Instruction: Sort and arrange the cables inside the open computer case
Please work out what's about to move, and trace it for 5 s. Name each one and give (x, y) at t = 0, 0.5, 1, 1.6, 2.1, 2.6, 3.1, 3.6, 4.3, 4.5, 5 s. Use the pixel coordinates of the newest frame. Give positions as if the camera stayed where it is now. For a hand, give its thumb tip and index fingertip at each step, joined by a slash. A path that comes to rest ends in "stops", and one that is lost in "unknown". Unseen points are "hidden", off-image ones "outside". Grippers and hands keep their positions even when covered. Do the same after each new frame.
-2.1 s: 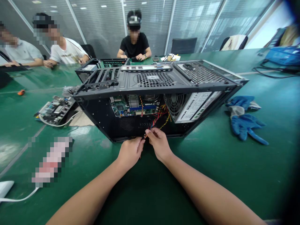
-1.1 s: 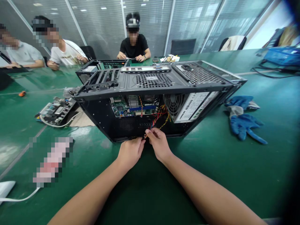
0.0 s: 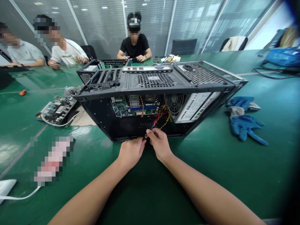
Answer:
left hand: (144, 141)/(141, 145) (144, 141)/(141, 145) (144, 141)/(141, 145) (144, 141)/(141, 145) (144, 141)/(144, 147) (146, 142)/(146, 149) (145, 135)/(147, 144) (146, 138)/(151, 141) (149, 137)/(149, 143) (147, 138)/(150, 145) (149, 137)/(155, 145)

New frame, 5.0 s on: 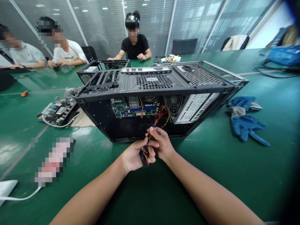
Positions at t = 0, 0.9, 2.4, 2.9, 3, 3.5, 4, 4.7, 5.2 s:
left hand: (148, 138)/(155, 146) (153, 141)/(150, 149) (148, 140)/(151, 147) (149, 140)/(151, 141) (148, 138)/(151, 141) (145, 138)/(152, 142) (148, 139)/(147, 146) stops
right hand: (151, 127)/(151, 133) (149, 127)/(145, 131) (150, 126)/(145, 132) (149, 127)/(145, 131) (149, 127)/(145, 131) (149, 126)/(145, 130) (150, 126)/(145, 130) (150, 127)/(144, 131) (152, 127)/(149, 133)

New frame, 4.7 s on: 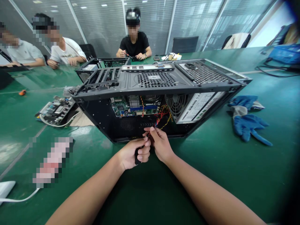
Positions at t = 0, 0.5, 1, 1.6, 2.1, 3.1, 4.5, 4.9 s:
left hand: (149, 139)/(146, 146) (148, 139)/(147, 146) (148, 140)/(152, 147) (150, 139)/(147, 147) (150, 140)/(148, 148) (149, 141)/(151, 144) (152, 141)/(151, 146) (154, 141)/(153, 147)

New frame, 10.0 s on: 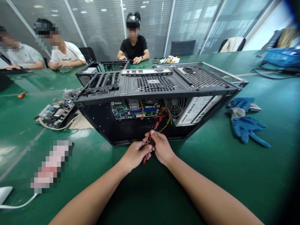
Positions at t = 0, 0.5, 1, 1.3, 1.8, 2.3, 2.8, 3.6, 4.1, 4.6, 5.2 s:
left hand: (155, 146)/(151, 152) (153, 146)/(151, 152) (152, 146)/(150, 152) (152, 147)/(151, 152) (152, 146)/(150, 152) (148, 146)/(148, 153) (149, 144)/(149, 151) (150, 143)/(149, 151) (149, 145)/(149, 152) stops

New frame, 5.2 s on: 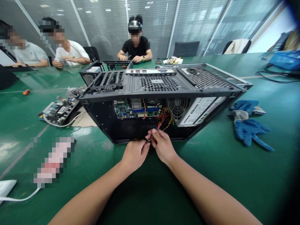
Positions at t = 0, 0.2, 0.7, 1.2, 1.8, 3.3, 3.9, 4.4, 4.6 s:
multicolored power cable bundle with black connector: (151, 137) (151, 137) (152, 137) (152, 137) (153, 137) (153, 135) (154, 136) (156, 136) (157, 136)
left hand: (148, 144)/(148, 152) (148, 144)/(147, 151) (149, 140)/(151, 147) (150, 137)/(154, 141) (154, 137)/(153, 143) (157, 138)/(155, 144) (154, 134)/(159, 139) (157, 135)/(159, 140) (158, 136)/(159, 141)
right hand: (153, 128)/(150, 133) (153, 128)/(150, 133) (154, 127)/(152, 132) (154, 128)/(151, 130) (155, 127)/(151, 130) (155, 125)/(152, 130) (158, 125)/(154, 127) (160, 122)/(155, 125) (160, 122)/(155, 126)

